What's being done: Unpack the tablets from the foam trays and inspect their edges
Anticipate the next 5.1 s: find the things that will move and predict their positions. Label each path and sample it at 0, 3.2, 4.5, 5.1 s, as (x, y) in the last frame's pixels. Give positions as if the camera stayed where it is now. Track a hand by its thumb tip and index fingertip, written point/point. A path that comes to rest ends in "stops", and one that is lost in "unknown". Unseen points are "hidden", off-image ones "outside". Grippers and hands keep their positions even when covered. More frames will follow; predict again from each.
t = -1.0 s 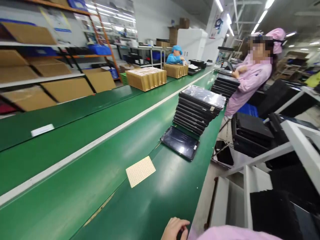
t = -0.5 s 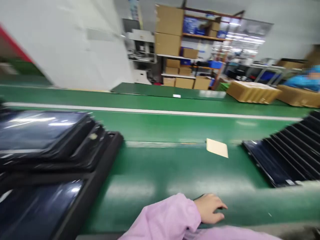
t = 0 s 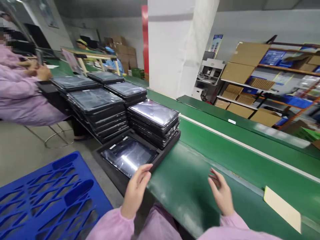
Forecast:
black tablet with protective film: (154, 112) (199, 152) (201, 148) (229, 157)
left hand: (152, 171)/(154, 167) (189, 149)/(186, 156) unknown
right hand: (202, 166)/(202, 162) (212, 165)/(204, 165) (207, 154)/(207, 158) (241, 172)/(236, 171)

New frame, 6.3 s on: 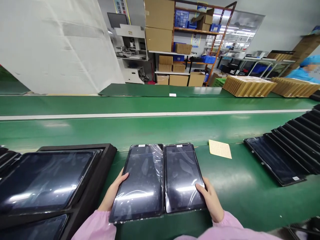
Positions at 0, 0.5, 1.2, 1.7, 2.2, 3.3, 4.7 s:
black tablet with protective film: (183, 177) (182, 174) (186, 173) (186, 173) (186, 173) (184, 175) (177, 169)
black tablet with protective film: (140, 182) (143, 178) (146, 177) (141, 171) (135, 172) (141, 182) (140, 183)
left hand: (129, 171)/(130, 163) (125, 188)/(127, 183) (126, 185)/(125, 183) (118, 176)/(119, 172) (113, 186)/(116, 178) (118, 194)/(117, 190) (99, 233)/(110, 230)
right hand: (195, 182)/(192, 176) (190, 181)/(196, 165) (166, 188)/(158, 183) (162, 173)/(159, 180) (158, 209)/(157, 180) (194, 169)/(194, 165) (160, 181)/(156, 170)

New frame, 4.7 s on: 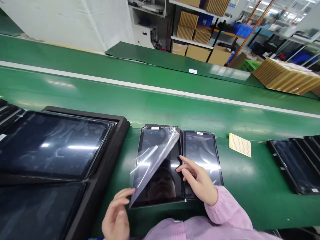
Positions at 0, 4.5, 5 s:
black tablet with protective film: (202, 160) (237, 175) (287, 180)
right hand: (182, 169)/(176, 155) (223, 166)/(212, 147) (249, 174)/(237, 152)

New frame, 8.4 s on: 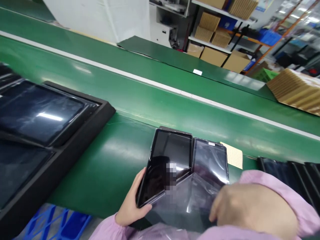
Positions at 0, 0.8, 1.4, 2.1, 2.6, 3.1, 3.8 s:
black tablet with protective film: (210, 170) (210, 170) (210, 170) (208, 178) (205, 178) (212, 178) (212, 178)
black tablet with protective film: (167, 168) (165, 170) (165, 169) (162, 165) stops
left hand: (150, 203)/(146, 169) (147, 176)/(146, 160) (145, 175)/(143, 157) (174, 197)/(179, 195) (189, 183)/(193, 164) (192, 186)/(192, 163) (190, 183)/(198, 165)
right hand: outside (176, 144)/(164, 131) (202, 131)/(198, 125) (216, 191)/(217, 175) (217, 144)/(213, 141) outside (226, 147)/(222, 141)

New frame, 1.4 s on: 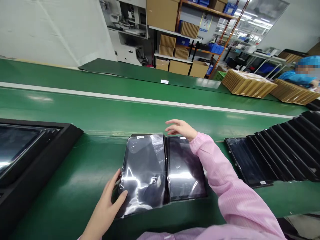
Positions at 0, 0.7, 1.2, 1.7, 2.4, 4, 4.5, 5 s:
black tablet with protective film: (186, 167) (184, 168) (184, 170) (185, 167) (185, 167) (185, 168) (187, 171) (166, 178)
black tablet with protective film: (144, 174) (138, 171) (138, 171) (138, 171) (138, 171) (145, 170) (143, 172) (133, 174)
left hand: (121, 185)/(118, 169) (158, 199)/(163, 196) (167, 178)/(168, 160) (170, 181)/(164, 158) (168, 178)/(170, 159) (130, 176)/(122, 171) (122, 172)/(119, 168) (123, 175)/(124, 173)
right hand: (168, 128)/(164, 125) (194, 178)/(193, 164) (189, 138)/(186, 136) (228, 229)/(243, 221) (191, 137)/(189, 133) (197, 164)/(200, 162) (198, 161)/(197, 161) (183, 167)/(181, 159)

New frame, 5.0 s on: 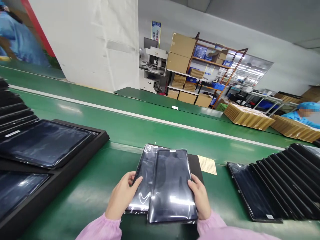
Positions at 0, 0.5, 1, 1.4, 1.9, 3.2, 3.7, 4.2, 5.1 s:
black tablet with protective film: (173, 185) (154, 177) (190, 157) (203, 164) hidden (197, 154) (202, 153) (201, 158) (199, 154)
black tablet with protective film: (145, 179) hidden hidden hidden hidden (199, 157) (203, 156) (203, 161) (201, 156)
left hand: (139, 175)/(138, 176) (143, 170)/(139, 171) (178, 164)/(173, 148) (191, 156)/(186, 157) unknown
right hand: (188, 177)/(186, 173) (170, 175)/(171, 170) (198, 159)/(197, 157) (203, 167)/(205, 170) unknown

